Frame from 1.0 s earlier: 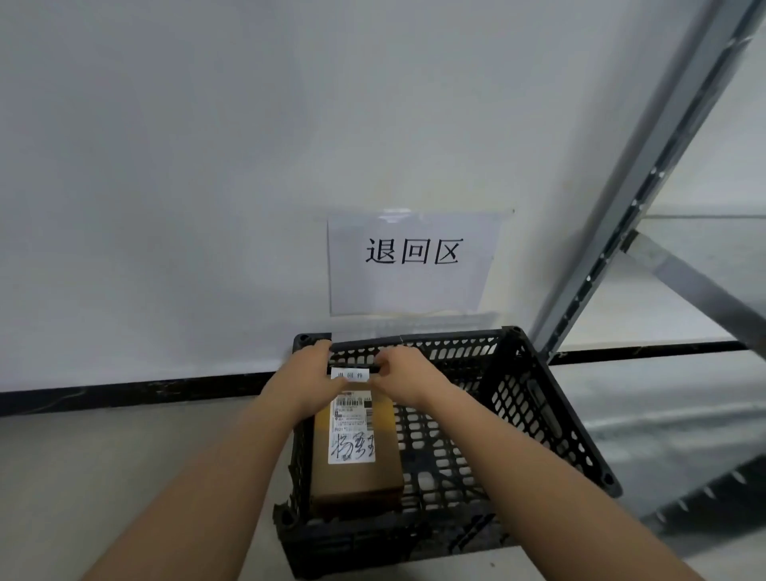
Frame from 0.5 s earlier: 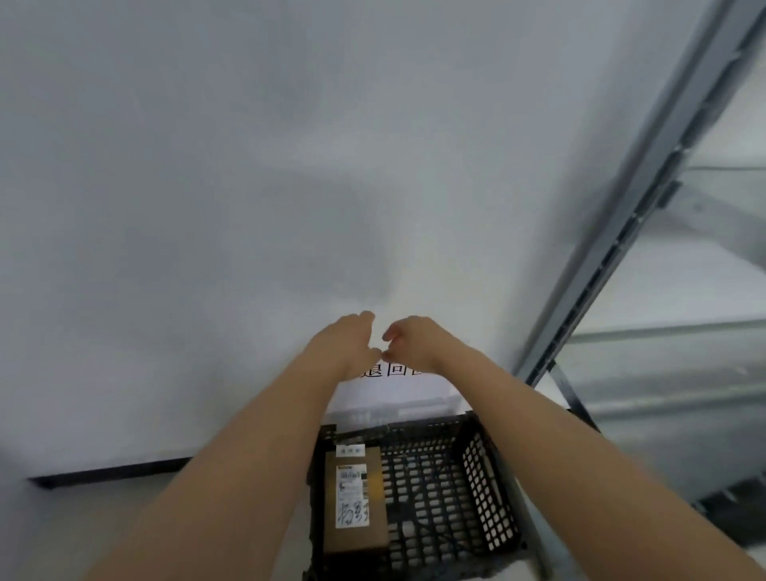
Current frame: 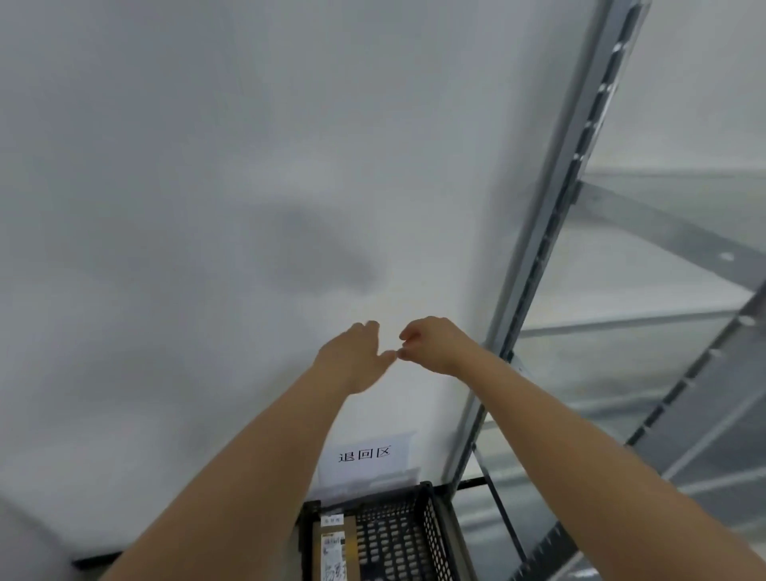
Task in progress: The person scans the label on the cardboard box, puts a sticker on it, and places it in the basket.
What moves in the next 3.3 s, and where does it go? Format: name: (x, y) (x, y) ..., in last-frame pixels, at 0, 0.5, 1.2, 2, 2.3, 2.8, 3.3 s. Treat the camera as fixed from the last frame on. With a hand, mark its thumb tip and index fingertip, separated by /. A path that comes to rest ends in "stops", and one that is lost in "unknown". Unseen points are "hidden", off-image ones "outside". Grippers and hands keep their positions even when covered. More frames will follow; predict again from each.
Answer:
left hand: (393, 347)/(373, 324) (738, 531)/(662, 461) outside outside outside outside outside
right hand: (399, 350)/(400, 335) (705, 502)/(671, 470) outside outside outside outside outside

